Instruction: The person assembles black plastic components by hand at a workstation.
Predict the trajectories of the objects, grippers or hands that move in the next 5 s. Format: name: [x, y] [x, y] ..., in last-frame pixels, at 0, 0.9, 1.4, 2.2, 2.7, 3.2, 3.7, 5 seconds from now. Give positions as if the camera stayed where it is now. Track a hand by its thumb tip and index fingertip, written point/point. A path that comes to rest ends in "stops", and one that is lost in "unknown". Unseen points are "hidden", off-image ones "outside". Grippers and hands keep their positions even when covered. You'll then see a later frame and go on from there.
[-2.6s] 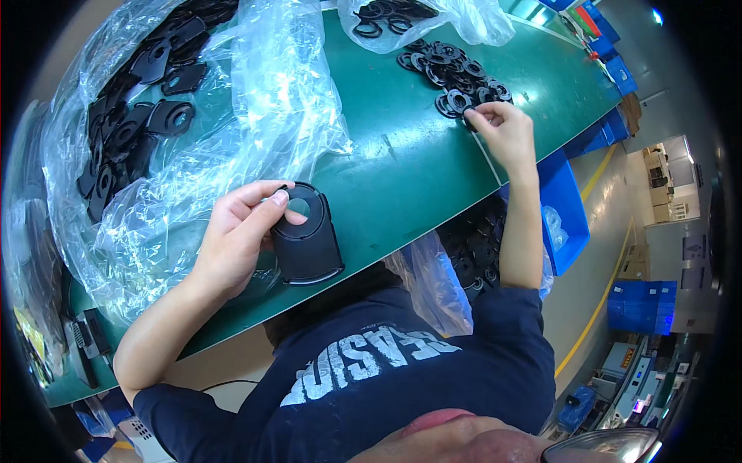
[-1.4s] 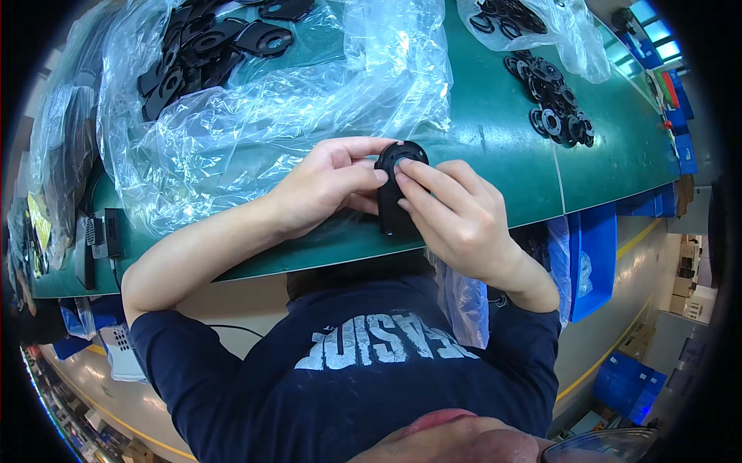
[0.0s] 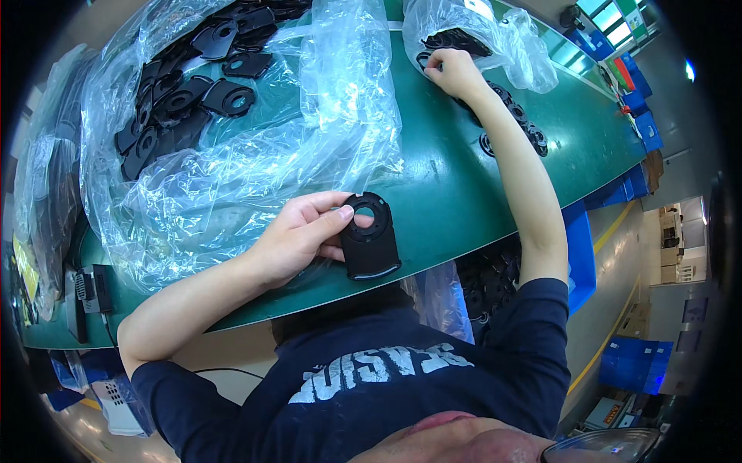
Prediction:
black C-shaped clip: [425, 61] [425, 172] [422, 189] [367, 205] [373, 214] [375, 220] [377, 224] [369, 214]
left hand: [351, 207]/[368, 203] [350, 205]/[364, 199] [346, 197]/[364, 199] [352, 216]/[371, 194] [358, 218]/[375, 214] [358, 224]/[372, 220] [360, 222]/[373, 218] [360, 240]/[368, 215]
right hand: [431, 68]/[429, 63] [436, 150]/[434, 148] [425, 198]/[433, 165] [376, 226]/[377, 182] [377, 225]/[374, 182] [378, 209]/[368, 196] [372, 210]/[365, 205] [379, 235]/[390, 193]

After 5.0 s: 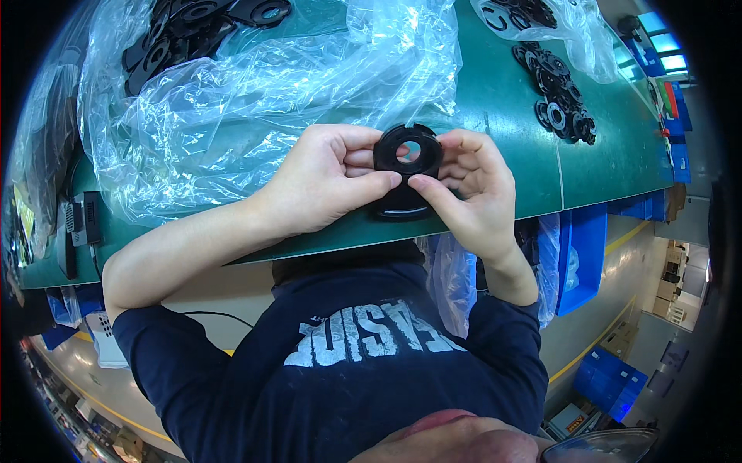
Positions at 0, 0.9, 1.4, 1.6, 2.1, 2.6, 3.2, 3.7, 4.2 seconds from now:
black plastic plate with round hole: [405, 175] [399, 196] [408, 210] [407, 209] [409, 208] [408, 221] [412, 190] [409, 193] [420, 188]
black plastic ring: [408, 152] [402, 164] hidden hidden hidden hidden [415, 167] [412, 181] [412, 169]
black C-shaped clip: [408, 153] [405, 160] [415, 174] [416, 177] [408, 174] [406, 182] [415, 164] [413, 176] [411, 165]
left hand: [394, 181]/[406, 154] [401, 168]/[418, 146] [400, 172]/[414, 162] [397, 177]/[411, 167] [396, 170]/[406, 166] [394, 180]/[401, 176] [401, 188]/[410, 157] [395, 189]/[408, 160] [404, 184]/[419, 135]
right hand: [416, 179]/[437, 134] [424, 175]/[432, 162] [426, 179]/[431, 171] [419, 182]/[420, 168] [419, 177]/[415, 171] [413, 185]/[411, 182] [424, 163]/[438, 141] [432, 180]/[442, 159] [441, 162]/[448, 153]

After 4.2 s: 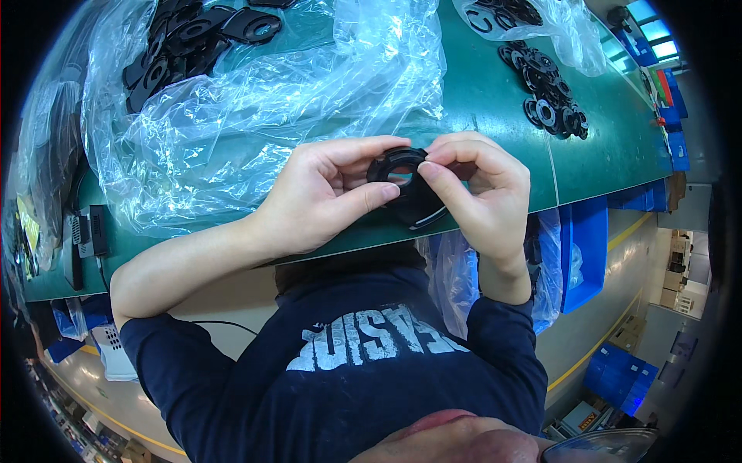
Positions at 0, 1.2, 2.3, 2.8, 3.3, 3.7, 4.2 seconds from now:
black plastic plate with round hole: [408, 191] [405, 214] [410, 192] [412, 184] [434, 240] [506, 249] hidden
black plastic ring: [400, 174] [394, 193] [406, 168] [408, 161] [430, 230] hidden hidden
black C-shaped clip: [399, 170] [395, 187] [404, 166] [408, 160] [429, 230] hidden hidden
left hand: [392, 189]/[406, 141] [389, 180]/[402, 169] [394, 193]/[407, 161] [390, 166]/[403, 155] [393, 186]/[409, 191] [364, 180]/[383, 173] [360, 187]/[378, 182]
right hand: [428, 165]/[433, 156] [408, 177]/[404, 173] [421, 156]/[432, 118] [425, 181]/[414, 146] [448, 238]/[446, 202] [510, 248]/[513, 242] [501, 242]/[514, 240]

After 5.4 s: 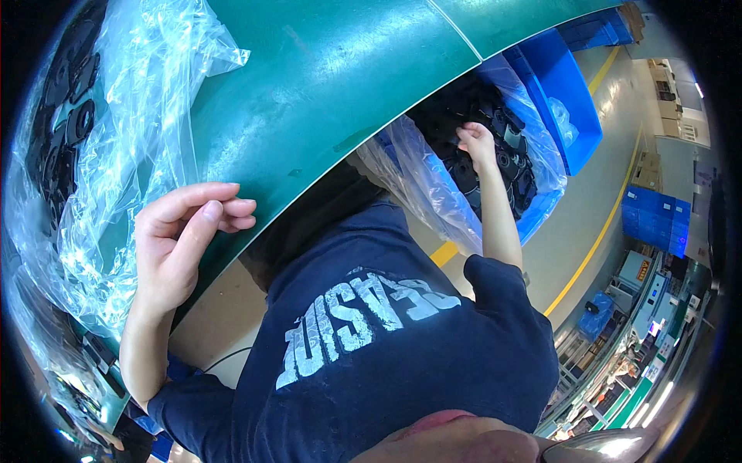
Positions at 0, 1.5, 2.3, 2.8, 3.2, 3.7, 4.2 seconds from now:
black plastic plate with round hole: hidden [50, 135] [112, 111] [164, 160] [193, 182] [227, 159] [218, 162]
black plastic ring: outside outside outside outside outside [253, 86] [190, 147]
left hand: [212, 203]/[233, 187] [59, 145]/[40, 129] [113, 157]/[98, 110] [138, 160]/[127, 126] [172, 159]/[181, 135] [213, 163]/[205, 113] [202, 160]/[214, 111]
right hand: [455, 131]/[460, 126] [390, 158]/[386, 147] [427, 73]/[420, 64] outside outside [293, 55]/[287, 59] [223, 105]/[225, 104]

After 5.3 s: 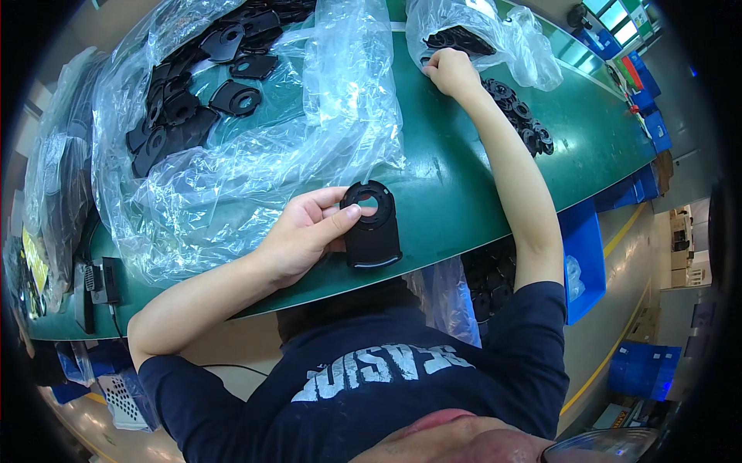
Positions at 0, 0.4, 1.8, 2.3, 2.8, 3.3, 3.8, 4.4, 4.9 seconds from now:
black plastic plate with round hole: [371, 225] [370, 228] [374, 226] [374, 226] [372, 239] [374, 242] [377, 245] [369, 225] [369, 228]
black plastic ring: [368, 205] [365, 207] [372, 205] [369, 205] [371, 217] [373, 224] [376, 226] [365, 206] [365, 209]
black C-shaped clip: [428, 63] [435, 99] [379, 202] [374, 204] [376, 213] [378, 220] [380, 223] [371, 205] [374, 208]
left hand: [356, 206]/[370, 198] [355, 206]/[370, 201] [355, 207]/[374, 194] [356, 211]/[376, 195] [361, 220]/[376, 212] [359, 225]/[373, 214] [364, 226]/[378, 222] [362, 223]/[371, 205] [363, 234]/[369, 211]
right hand: [426, 68]/[432, 66] [450, 95]/[452, 84] [388, 222]/[396, 159] [384, 226]/[384, 173] [376, 212]/[372, 184] [377, 213]/[369, 200] [372, 210]/[368, 206] [379, 227]/[381, 182] [383, 232]/[387, 208]

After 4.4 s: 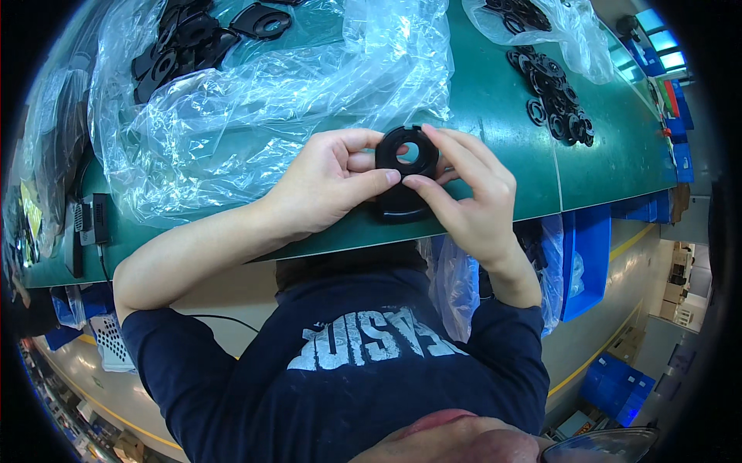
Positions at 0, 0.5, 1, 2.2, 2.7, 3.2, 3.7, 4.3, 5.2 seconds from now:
black plastic plate with round hole: [405, 176] [403, 179] [398, 176] [406, 183] [408, 186] [410, 188] [408, 189] [405, 183] [407, 206]
black plastic ring: [407, 153] [406, 156] [403, 156] [409, 167] [409, 177] [412, 177] [410, 177] [410, 165] [403, 185]
black C-shaped clip: [408, 154] [409, 157] [406, 156] [410, 169] [415, 181] [416, 182] [411, 177] [410, 165] [403, 181]
left hand: [398, 172]/[409, 153] [396, 184]/[404, 160] [391, 180]/[399, 154] [400, 193]/[406, 170] [392, 199]/[402, 173] [395, 200]/[406, 170] [399, 199]/[405, 178] [389, 190]/[401, 169] [398, 194]/[420, 153]
right hand: [415, 180]/[427, 130] [417, 186]/[427, 160] [414, 182]/[425, 158] [416, 198]/[444, 156] [420, 198]/[428, 187] [422, 205]/[431, 192] [418, 199]/[429, 166] [417, 189]/[417, 152] [427, 181]/[434, 171]

